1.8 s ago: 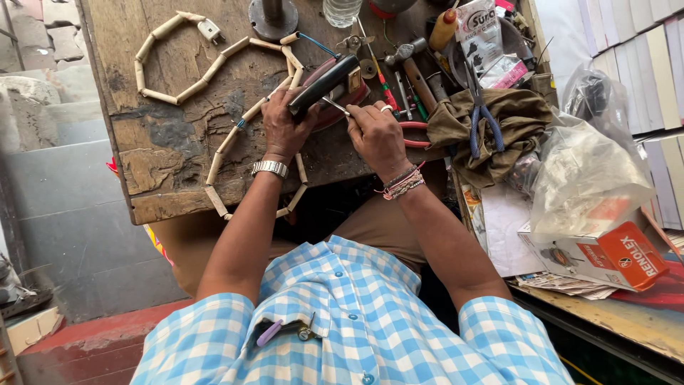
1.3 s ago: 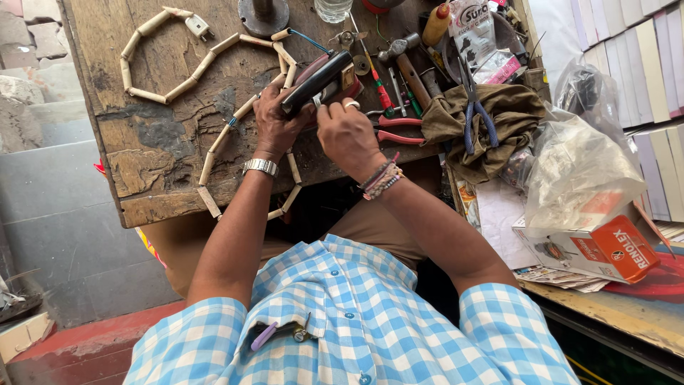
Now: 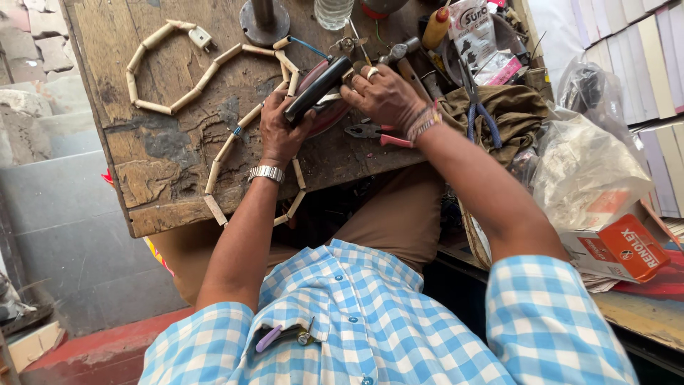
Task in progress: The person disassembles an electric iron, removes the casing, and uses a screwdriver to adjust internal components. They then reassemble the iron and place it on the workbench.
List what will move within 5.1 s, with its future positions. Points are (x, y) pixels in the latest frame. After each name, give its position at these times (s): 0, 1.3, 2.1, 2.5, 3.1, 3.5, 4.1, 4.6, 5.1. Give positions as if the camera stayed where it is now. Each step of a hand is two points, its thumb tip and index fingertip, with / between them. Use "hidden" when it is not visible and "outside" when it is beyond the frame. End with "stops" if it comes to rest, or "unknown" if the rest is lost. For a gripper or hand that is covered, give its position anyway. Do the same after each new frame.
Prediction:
small silver spanner: (335, 97) (323, 108) (342, 98) (326, 111) (323, 108) (333, 95) (339, 107) (324, 106) (326, 102)
right hand: (354, 92)/(344, 87) (335, 126)/(332, 112) (360, 92)/(349, 88) (334, 127)/(335, 112) (334, 127)/(334, 125) (356, 86)/(347, 81) (344, 114)/(347, 106) (329, 111)/(334, 117) (342, 115)/(335, 106)

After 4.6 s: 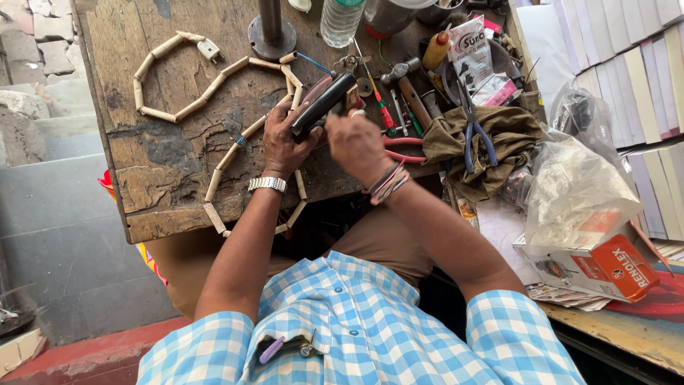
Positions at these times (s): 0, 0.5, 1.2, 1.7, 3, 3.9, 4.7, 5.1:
small silver spanner: (326, 120) (328, 116) (334, 107) (342, 117) (335, 116) (323, 124) (345, 113) (327, 122)
right hand: (331, 125)/(335, 131) (343, 129)/(337, 120) (351, 102)/(349, 97) (348, 125)/(349, 117) (361, 114)/(348, 110) (332, 140)/(333, 135) (353, 126)/(351, 113) (335, 138)/(333, 126)

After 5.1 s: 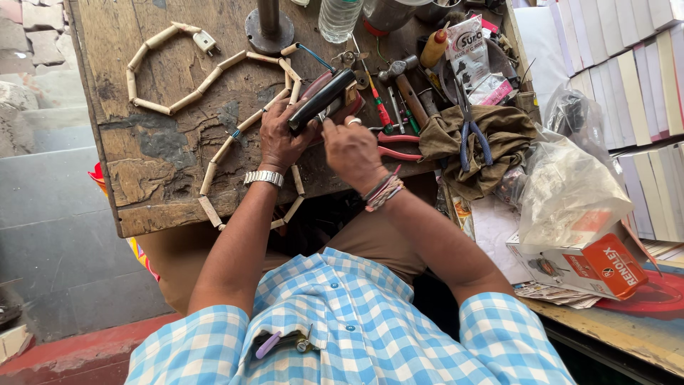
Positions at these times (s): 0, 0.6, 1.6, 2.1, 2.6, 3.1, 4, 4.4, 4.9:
small silver spanner: (324, 118) (337, 110) (335, 113) (344, 110) (325, 117) (333, 107) (328, 113) (339, 107) (334, 110)
right hand: (331, 134)/(330, 122) (367, 108)/(351, 100) (361, 108)/(341, 105) (352, 121)/(351, 110) (337, 136)/(335, 131) (359, 99)/(346, 95) (347, 115)/(346, 120) (366, 105)/(351, 98) (338, 118)/(343, 116)

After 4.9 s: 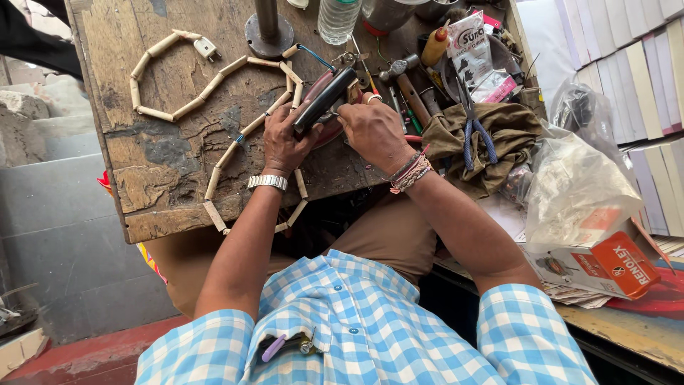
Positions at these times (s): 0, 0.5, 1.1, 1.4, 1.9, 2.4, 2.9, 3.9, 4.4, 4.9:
small silver spanner: (335, 112) (328, 118) (346, 111) (336, 113) (332, 113) (341, 113) (332, 114) (331, 111) (346, 103) (320, 166)
right hand: (339, 120)/(344, 118) (342, 122)/(341, 124) (356, 123)/(357, 114) (340, 122)/(341, 111) (353, 120)/(344, 114) (347, 122)/(349, 114) (344, 122)/(343, 121) (340, 115)/(344, 112) (360, 104)/(355, 99) (348, 146)/(351, 134)

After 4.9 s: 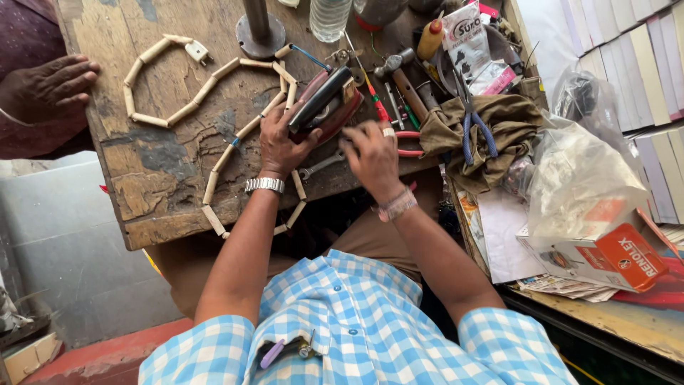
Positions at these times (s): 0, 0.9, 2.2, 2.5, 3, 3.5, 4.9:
right hand: (344, 145)/(347, 132) (316, 109)/(325, 107) (317, 108)/(324, 107) (317, 112)/(331, 114) stops

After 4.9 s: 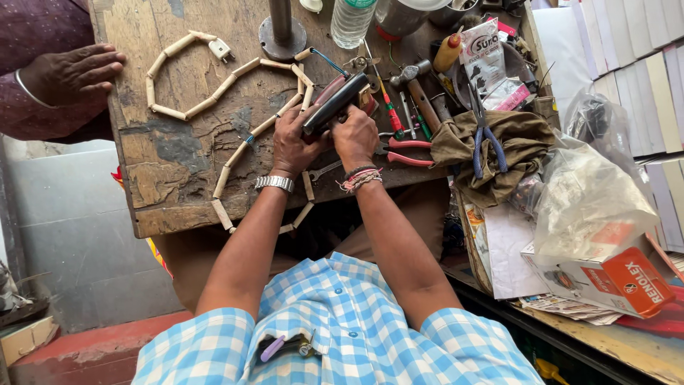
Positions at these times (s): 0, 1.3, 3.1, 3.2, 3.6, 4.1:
left hand: (327, 136)/(316, 104) (325, 135)/(313, 105) (332, 122)/(318, 93) (331, 112)/(317, 83) (331, 133)/(317, 104) (327, 134)/(313, 105)

